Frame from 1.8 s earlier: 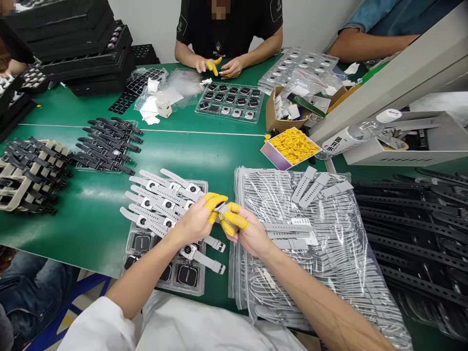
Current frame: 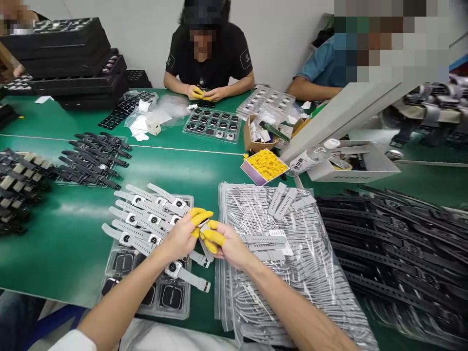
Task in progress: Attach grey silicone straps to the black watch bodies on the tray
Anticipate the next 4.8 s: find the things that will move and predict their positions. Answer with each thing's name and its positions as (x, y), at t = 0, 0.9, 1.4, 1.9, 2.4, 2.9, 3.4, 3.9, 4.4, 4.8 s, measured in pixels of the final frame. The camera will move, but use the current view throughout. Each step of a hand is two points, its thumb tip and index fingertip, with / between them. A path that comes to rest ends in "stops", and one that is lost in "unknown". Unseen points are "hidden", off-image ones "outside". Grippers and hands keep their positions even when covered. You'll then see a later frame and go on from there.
square smartwatch body: (204, 223) (206, 223) (155, 249) (145, 266) stops
square smartwatch body: (123, 262) (123, 262) (123, 262) (121, 252) (120, 242) (118, 230) (207, 216) (207, 216) (200, 215) (166, 193)
grey perforated silicone strap: (207, 248) (145, 241) (108, 237) (116, 253) (123, 246) stops
grey silicone buckle strap: (207, 228) (217, 227) (170, 263) (167, 281) stops
grey perforated silicone strap: (263, 240) (263, 240) (254, 238) (247, 237) (246, 225) (218, 218) (213, 224) (215, 219) (219, 230) (191, 221)
left hand: (195, 229)/(213, 214) (201, 229)/(214, 209) (131, 246)/(149, 248) (137, 259)/(137, 261) (116, 271)/(123, 264) (123, 238)/(131, 227) (200, 222)/(219, 210) (204, 221)/(216, 209) (206, 221)/(209, 211) (177, 192)/(176, 189)
right hand: (202, 230)/(205, 235) (211, 225)/(210, 229) (232, 243)/(236, 234) (246, 242)/(253, 238) (242, 226)/(247, 228) (218, 218)/(213, 223) (210, 223)/(208, 228) (214, 218)/(216, 226) (212, 218)/(209, 225) (206, 221)/(208, 230)

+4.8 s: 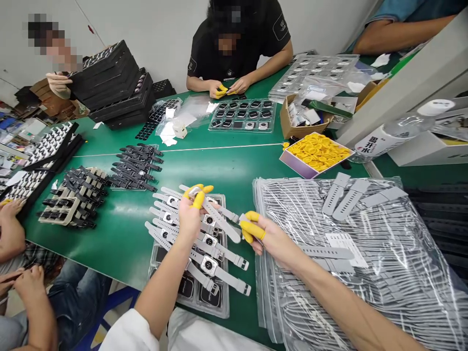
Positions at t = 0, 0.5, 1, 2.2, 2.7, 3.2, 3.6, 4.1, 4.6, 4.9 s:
square smartwatch body: (196, 193) (241, 220) (244, 221) (162, 256) stops
square smartwatch body: (211, 296) (211, 296) (211, 296) (211, 296) (211, 296) (211, 296) (214, 295) (225, 225) (234, 225) (234, 225)
grey perforated silicone strap: (222, 220) (237, 244) hidden (137, 244) (149, 244) stops
grey silicone buckle strap: (243, 219) (245, 225) (248, 223) (182, 271) (176, 266) stops
grey perforated silicone strap: hidden hidden hidden hidden (292, 253) (295, 247) (294, 242) (238, 244) (238, 230) (238, 228)
left hand: (207, 192)/(205, 188) (233, 227)/(251, 213) (243, 228)/(251, 213) (155, 249)/(157, 250) (205, 313)/(210, 308) (204, 307)/(200, 309) (210, 303)/(211, 300) (224, 236)/(231, 224) (230, 231)/(246, 218) (232, 232)/(246, 217)
right hand: (239, 221)/(243, 230) (242, 226)/(245, 236) (245, 221)/(251, 238) (247, 239)/(242, 232) (305, 252)/(301, 230) (293, 243)/(298, 245) (291, 220)/(280, 229) (237, 242)/(238, 250) (238, 232)/(240, 239) (240, 228)/(245, 238)

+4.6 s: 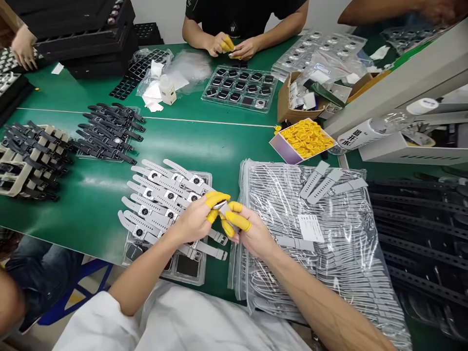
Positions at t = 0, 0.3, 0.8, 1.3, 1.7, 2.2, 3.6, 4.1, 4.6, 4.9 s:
square smartwatch body: (221, 205) (221, 205) (214, 203) (201, 190) (220, 203) (220, 206) (186, 238) (187, 269) (189, 264) (189, 264)
grey perforated silicone strap: (225, 210) (225, 208) (234, 222) (215, 220) (223, 234) (224, 234) (141, 220) (147, 251) (172, 255) (172, 255)
grey silicone buckle strap: hidden hidden hidden (223, 207) (223, 209) (224, 210) (217, 252) (214, 278) stops
left hand: (215, 210)/(233, 198) (218, 211)/(233, 197) (221, 208)/(219, 200) (207, 193)/(209, 183) (212, 209)/(231, 195) (212, 211)/(232, 197) (156, 232)/(175, 235) (175, 263)/(174, 267) (154, 264)/(164, 263) (152, 260)/(161, 259)
right hand: (225, 212)/(225, 218) (227, 208)/(230, 218) (227, 207)/(221, 215) (222, 211)/(219, 214) (225, 210)/(224, 216) (225, 212)/(224, 218) (257, 240)/(264, 234) (272, 240)/(275, 240) (268, 209)/(264, 208) (275, 203)/(272, 200)

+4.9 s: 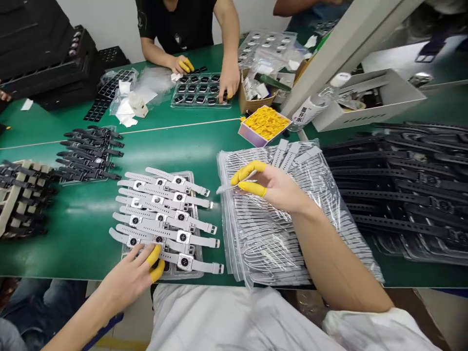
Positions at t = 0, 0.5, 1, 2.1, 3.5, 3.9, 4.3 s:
square smartwatch body: (162, 263) (162, 263) (177, 201) (212, 184) (208, 189) (211, 188) (211, 191)
grey perforated silicone strap: (228, 186) (246, 177) (217, 182) (214, 189) (212, 210) (210, 208) hidden
left hand: (151, 268)/(160, 265) (155, 268)/(161, 264) (165, 207)/(172, 201) (206, 192)/(217, 178) (201, 197)/(217, 180) (205, 194)/(217, 177) (207, 196)/(217, 181)
right hand: (238, 183)/(239, 182) (244, 182)/(247, 180) (218, 186)/(213, 188) (214, 188)/(218, 197) (210, 197)/(212, 201) (213, 192)/(217, 196) (212, 191)/(216, 197)

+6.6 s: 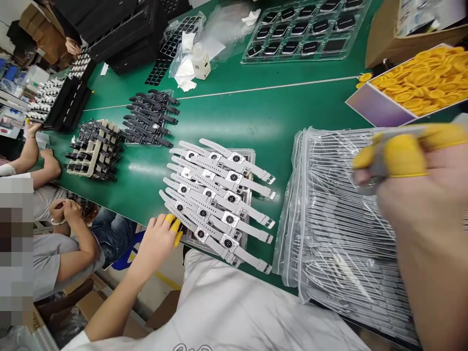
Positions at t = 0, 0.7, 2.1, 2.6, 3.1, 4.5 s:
square smartwatch body: (175, 229) (225, 193) (282, 176) (228, 144) (280, 175) (257, 168)
grey perforated silicone strap: (380, 156) (284, 193) (282, 180) (252, 175) (275, 203) hidden
grey silicone buckle strap: hidden hidden hidden (284, 198) (280, 183) (276, 176)
left hand: (177, 233)/(178, 231) (224, 196)/(231, 182) (273, 180)/(291, 168) (235, 142)/(230, 145) (265, 183)/(297, 167) (239, 172)/(264, 152)
right hand: (368, 139)/(354, 152) (291, 196)/(283, 204) (291, 176)/(285, 188) (277, 183)/(276, 196) (283, 183)/(281, 192) (293, 182)/(282, 186)

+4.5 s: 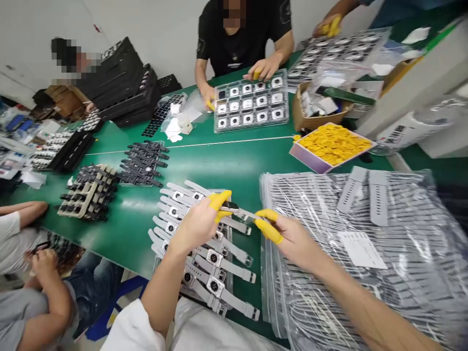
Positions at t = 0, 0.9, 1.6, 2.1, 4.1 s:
square smartwatch body: hidden (191, 257) (191, 257) (190, 257) (139, 252)
square smartwatch body: (166, 248) (166, 248) (166, 248) (163, 252) (123, 263)
square smartwatch body: (215, 287) (215, 287) (215, 287) (219, 293) (150, 249)
square smartwatch body: (188, 277) (188, 277) (188, 277) (187, 286) (144, 268)
square smartwatch body: (229, 210) (163, 274) (167, 274) (160, 278) (132, 274)
clear plastic watch tray: (195, 248) (195, 248) (195, 248) (193, 253) (139, 237)
grey perforated silicone strap: (155, 240) (155, 240) (155, 240) (145, 241) hidden
grey silicone buckle strap: (241, 305) (241, 305) (241, 305) (241, 309) (164, 258)
grey silicone buckle strap: (210, 299) (210, 299) (210, 299) (214, 309) (159, 279)
grey perforated silicone strap: hidden hidden (149, 262) (138, 264) (109, 256)
grey silicone buckle strap: (247, 215) (183, 288) (187, 291) (184, 295) (139, 280)
left hand: (215, 214)/(231, 197) (155, 267)/(155, 271) (156, 282)/(156, 278) (144, 298)/(150, 278) (115, 266)/(116, 259)
right hand: (255, 222)/(252, 225) (253, 236)/(252, 239) (254, 237)/(260, 247) (255, 236)/(253, 237) (257, 253)/(252, 258)

